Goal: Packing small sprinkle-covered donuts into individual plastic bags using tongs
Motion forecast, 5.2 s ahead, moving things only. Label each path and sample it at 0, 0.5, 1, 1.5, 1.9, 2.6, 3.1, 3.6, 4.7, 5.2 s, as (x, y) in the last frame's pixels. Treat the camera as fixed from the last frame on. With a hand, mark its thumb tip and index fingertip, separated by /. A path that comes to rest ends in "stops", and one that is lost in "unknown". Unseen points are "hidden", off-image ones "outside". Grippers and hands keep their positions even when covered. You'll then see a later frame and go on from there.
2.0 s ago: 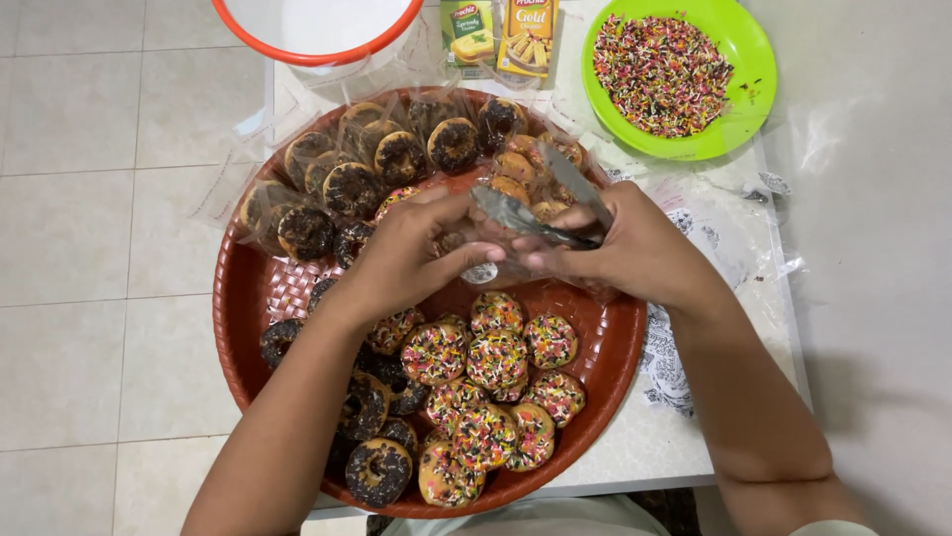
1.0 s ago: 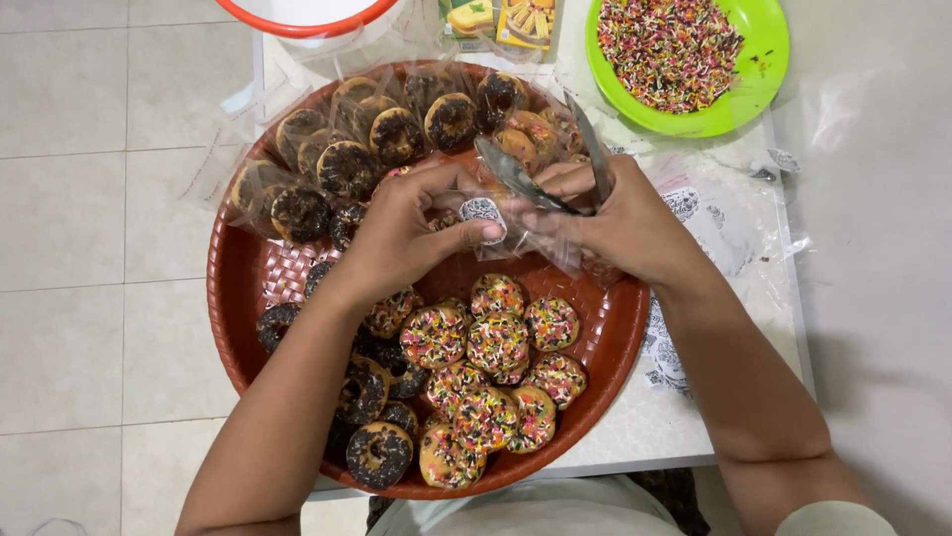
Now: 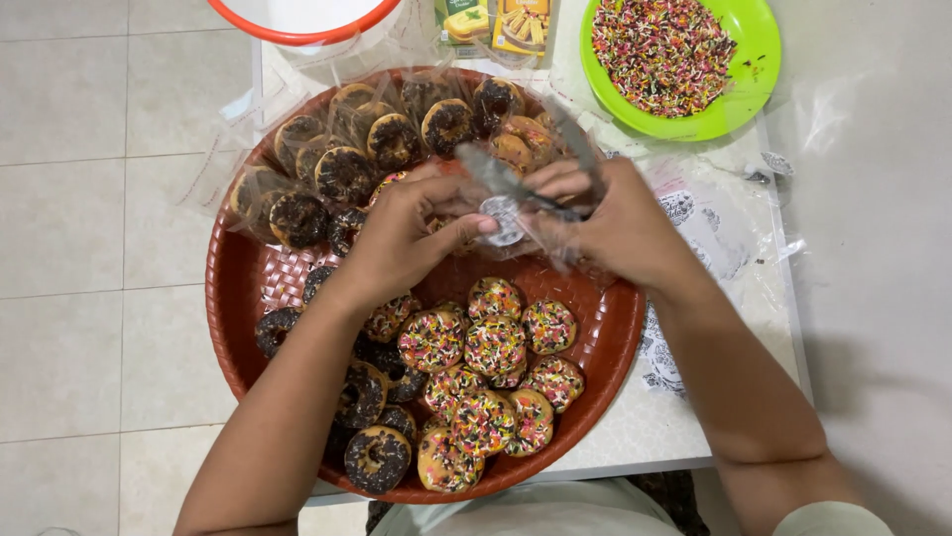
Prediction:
metal tongs: (538, 168) (719, 101) (633, 181) (575, 208) (550, 233) (556, 199) (551, 209) (631, 179) (566, 291) (620, 261)
clear plastic bag with label: (513, 220) (514, 190) (510, 193) (515, 213) (517, 229) (516, 217) (514, 200) (486, 177) (478, 171) (487, 165)
rainbow sprinkle donut: (494, 345) (494, 345) (494, 345) (494, 345) (494, 345) (494, 345) (494, 345) (494, 345) (492, 303) (527, 264)
left hand: (496, 227)/(487, 211) (481, 213)/(474, 208) (477, 210)/(469, 198) (490, 222)/(497, 199) (481, 207)/(503, 186) (468, 192)/(472, 182) (491, 213)/(487, 170) (441, 167)/(438, 157) (425, 152)/(429, 145) (431, 158)/(434, 140)
right hand: (518, 237)/(519, 216) (732, 119)/(724, 161) (661, 192)/(633, 174) (597, 224)/(571, 195) (579, 250)/(547, 227) (580, 220)/(549, 185) (575, 228)/(544, 194) (654, 216)/(631, 155) (576, 323)/(557, 269) (637, 296)/(605, 227)

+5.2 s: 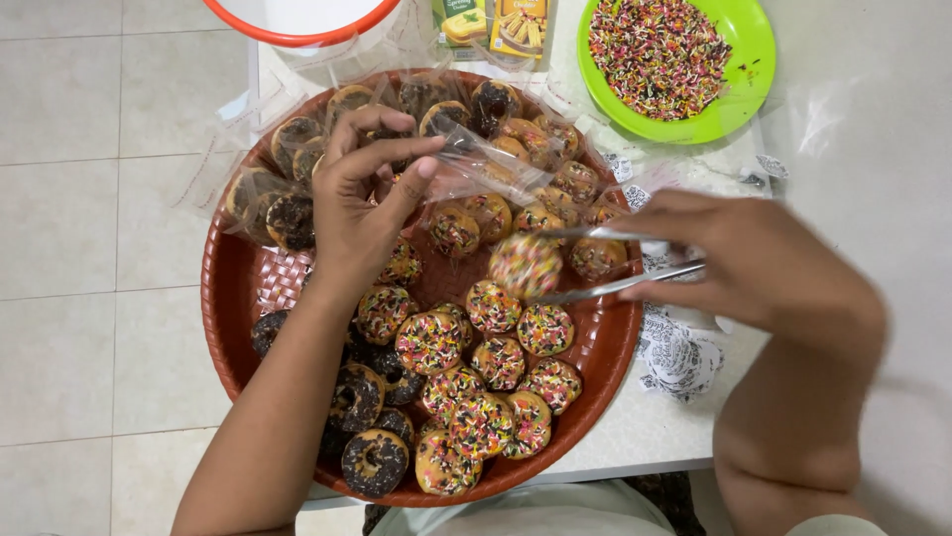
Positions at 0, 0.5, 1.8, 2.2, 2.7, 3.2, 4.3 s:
metal tongs: (617, 262) (693, 215) (638, 205) (615, 220) (632, 212) (620, 215) (710, 196)
clear plastic bag with label: (485, 167) (485, 174) (489, 184) (475, 203) (473, 200) (468, 203) (517, 256)
rainbow sprinkle donut: (525, 265) (578, 201) (530, 195) (512, 210) (492, 206) (472, 208) (505, 262)
left hand: (429, 159)/(432, 141) (437, 166)/(445, 142) (462, 197)/(412, 92) (485, 226)/(451, 118) (472, 218)/(438, 115) (482, 229)/(453, 120) (511, 274)/(516, 242)
right hand: (635, 297)/(602, 228) (699, 266)/(692, 176) (642, 251)/(638, 169) (617, 265)/(608, 185) (645, 254)/(639, 179) (621, 254)/(613, 185) (710, 246)/(714, 162)

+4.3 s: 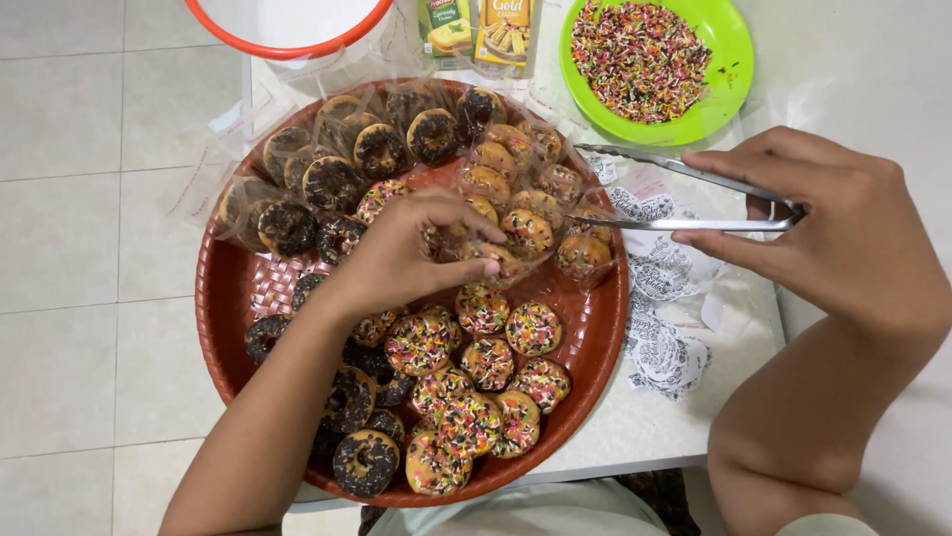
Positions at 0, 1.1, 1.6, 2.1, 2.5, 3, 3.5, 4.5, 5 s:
metal tongs: (684, 194) (759, 89) (739, 132) (715, 102) (858, 108) (581, 122) (554, 127) (527, 178) (526, 188)
clear plastic bag with label: hidden hidden hidden hidden (685, 148) (461, 203) (486, 240) (472, 253) (476, 246)
left hand: (495, 274)/(500, 243) (469, 215)/(475, 196) (433, 182)/(442, 176) (437, 191)/(446, 182) (462, 220)/(462, 186) (458, 209)/(463, 219) (477, 239)/(486, 229) (481, 252)/(483, 229) (481, 248)/(480, 223)
right hand: (686, 243)/(687, 161) (755, 124)/(728, 124) (713, 165)/(729, 170) (682, 141)/(711, 125) (747, 109)/(794, 71) (503, 184)/(518, 168) (513, 195)/(513, 177) (522, 232)/(499, 215) (525, 243)/(509, 226)

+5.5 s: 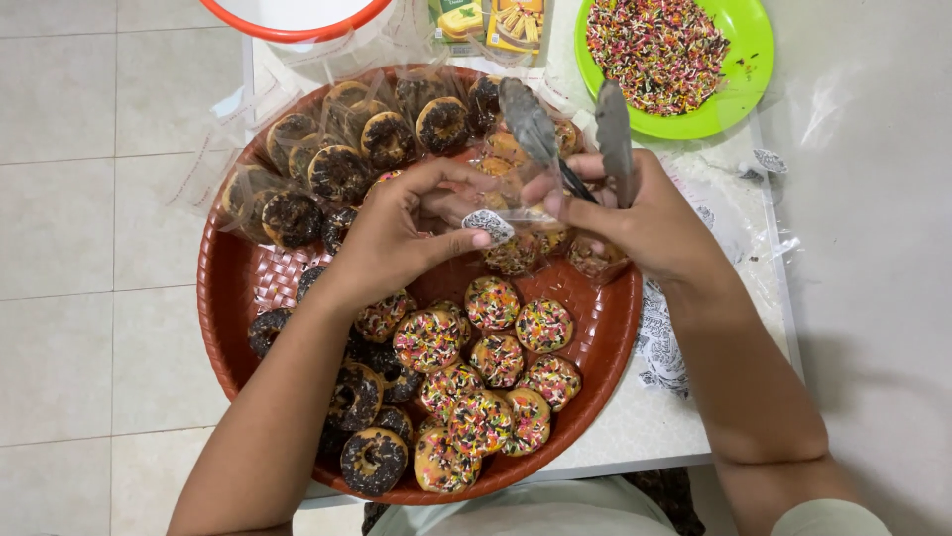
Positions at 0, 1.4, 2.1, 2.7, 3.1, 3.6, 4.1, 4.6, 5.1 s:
metal tongs: (576, 144) (668, 105) (690, 121) (574, 226) (563, 229) (559, 224) (564, 220) (646, 235) (485, 317)
clear plastic bag with label: (498, 216) (513, 223) (520, 221) (529, 236) (529, 239) (536, 204) (522, 207) (477, 166) (480, 170)
clear plastic bag with label: hidden (612, 161) (653, 199) hidden hidden hidden hidden hidden hidden
left hand: (492, 242)/(494, 178) (485, 250)/(498, 189) (491, 245)/(495, 192) (493, 257)/(504, 216) (486, 225)/(513, 212) (489, 230)/(482, 179) (491, 231)/(499, 200) (429, 163)/(431, 148) (433, 165)/(437, 149)
right hand: (540, 205)/(530, 192) (628, 162)/(634, 153) (712, 167)/(698, 123) (589, 250)/(569, 209) (588, 251)/(556, 215) (575, 251)/(554, 226) (578, 259)/(555, 207) (672, 290)/(651, 197) (534, 330)/(485, 285)

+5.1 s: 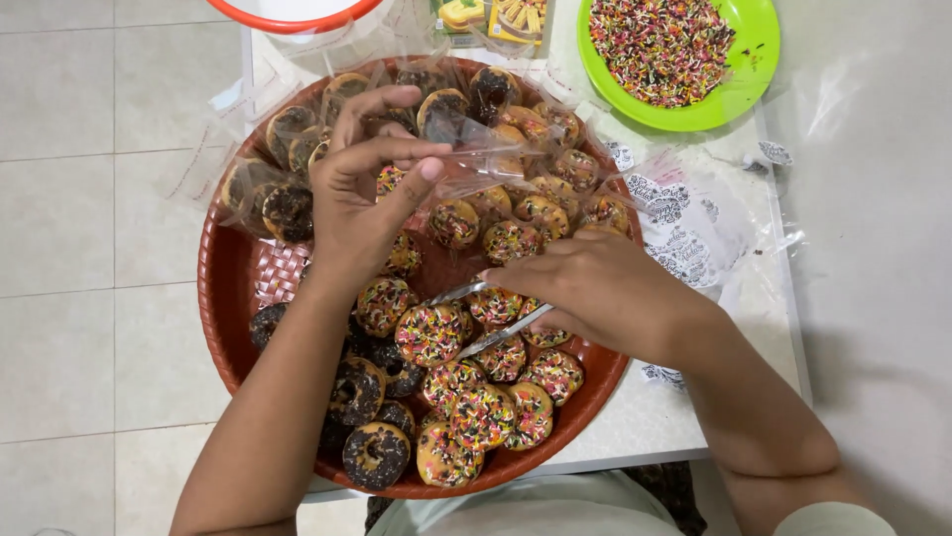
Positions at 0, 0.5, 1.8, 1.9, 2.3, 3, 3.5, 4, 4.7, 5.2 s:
metal tongs: (488, 313) (554, 279) (552, 280) (555, 279) (563, 275) (662, 187) (657, 182) (635, 190) (603, 199) (628, 196)
clear plastic bag with label: (483, 164) (483, 163) (482, 162) (482, 163) (485, 162) (479, 158) (481, 160) (481, 170) (474, 193) (469, 188)
rainbow sprinkle donut: (430, 333) (485, 291) (489, 294) (494, 295) (497, 291) (556, 162) (551, 165) (532, 183) (503, 194) (491, 192)
left hand: (436, 159)/(440, 142) (438, 162)/(443, 146) (445, 167)/(446, 141) (445, 167)/(446, 141) (446, 166)/(448, 141) (453, 164)/(452, 135) (465, 179)/(464, 147) (464, 190)/(408, 76) (486, 226)/(439, 96) (481, 212)/(438, 98)
right hand: (538, 325)/(488, 281) (586, 297)/(556, 249) (575, 305)/(549, 249) (582, 302)/(549, 246) (593, 299)/(559, 245) (673, 240)/(682, 143) (666, 235)/(670, 144) (652, 240)/(649, 152) (616, 242)/(607, 161) (648, 235)/(636, 168)

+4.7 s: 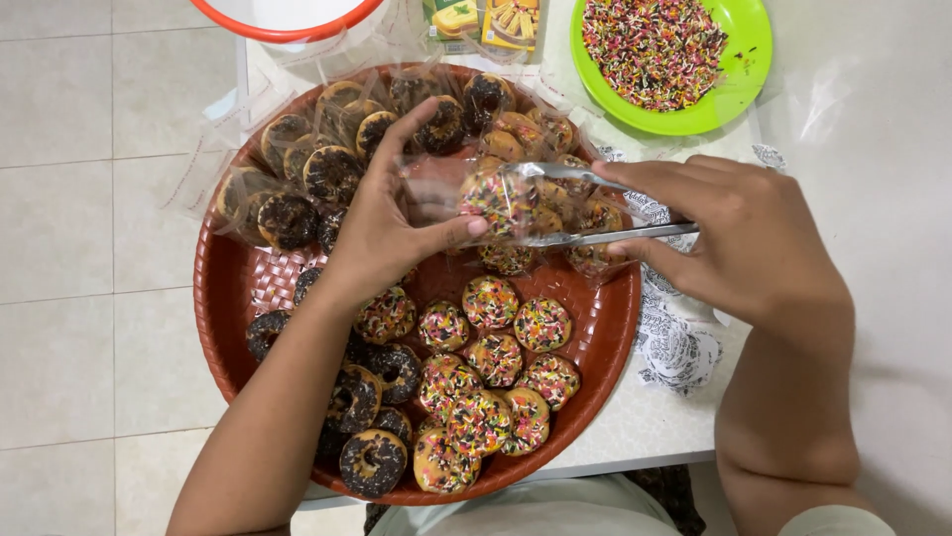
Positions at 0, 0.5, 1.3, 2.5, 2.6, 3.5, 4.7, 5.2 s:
metal tongs: (598, 205) (623, 202) (599, 204) (649, 106) (604, 126) (574, 278) (742, 164) (712, 174)
clear plastic bag with label: (469, 201) (464, 196) (453, 195) (462, 196) (467, 213) (577, 274) stops
rainbow sprinkle donut: (497, 203) (485, 200) (455, 204) (449, 214) (457, 225) (577, 278) (571, 290) (571, 290)
left hand: (481, 234)/(432, 104) (475, 220)/(432, 107) (474, 226)/(449, 130) (473, 222)/(462, 181) (478, 239)/(463, 195) (451, 182)/(444, 140) (446, 177)/(442, 153) (441, 177)/(441, 154)
right hand: (611, 248)/(601, 168) (643, 241)/(630, 174) (628, 236)/(608, 180) (660, 178)/(665, 99) (618, 194)/(588, 136) (585, 299)/(589, 262) (708, 215)/(731, 211) (692, 227)/(718, 216)

